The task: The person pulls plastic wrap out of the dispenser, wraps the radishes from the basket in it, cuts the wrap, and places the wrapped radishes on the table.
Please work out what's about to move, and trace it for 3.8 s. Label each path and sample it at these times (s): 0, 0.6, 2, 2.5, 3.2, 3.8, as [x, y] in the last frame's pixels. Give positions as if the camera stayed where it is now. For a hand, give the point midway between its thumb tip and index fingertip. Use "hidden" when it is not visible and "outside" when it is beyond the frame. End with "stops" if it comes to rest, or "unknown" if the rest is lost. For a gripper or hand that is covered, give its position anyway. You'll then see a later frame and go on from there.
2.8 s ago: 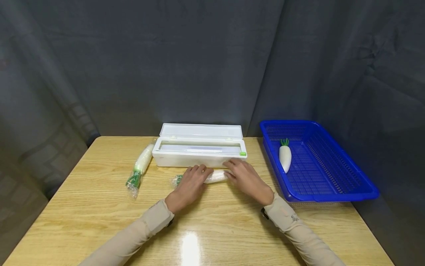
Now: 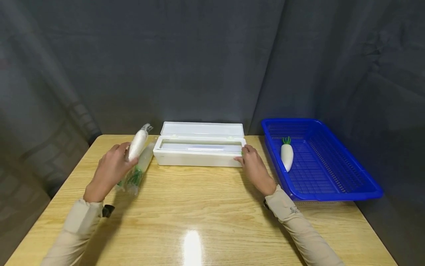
left hand: [133, 151] [128, 154] [140, 147] [167, 148] stops

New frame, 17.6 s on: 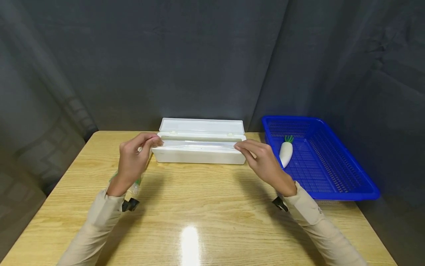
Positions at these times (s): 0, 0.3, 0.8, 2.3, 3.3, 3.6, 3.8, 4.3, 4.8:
sheet of clear plastic wrap: [199, 146] [199, 145] [198, 145] [199, 147] [199, 151] [199, 165] [199, 173] [200, 179] [200, 181]
left hand: [159, 140] [158, 139] [155, 138] [151, 139] [150, 143] [158, 166] [161, 182] [167, 198] [171, 205]
right hand: [239, 149] [241, 148] [241, 147] [244, 149] [244, 156] [238, 177] [236, 189] [235, 202] [233, 205]

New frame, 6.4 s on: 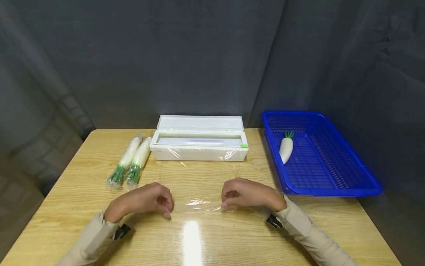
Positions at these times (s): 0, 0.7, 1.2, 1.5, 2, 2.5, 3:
left hand: [171, 216] [174, 202] [175, 173] [170, 155] [166, 151] [165, 149] [163, 148]
right hand: [226, 209] [224, 197] [224, 175] [225, 169] [227, 165] [234, 160] [250, 148]

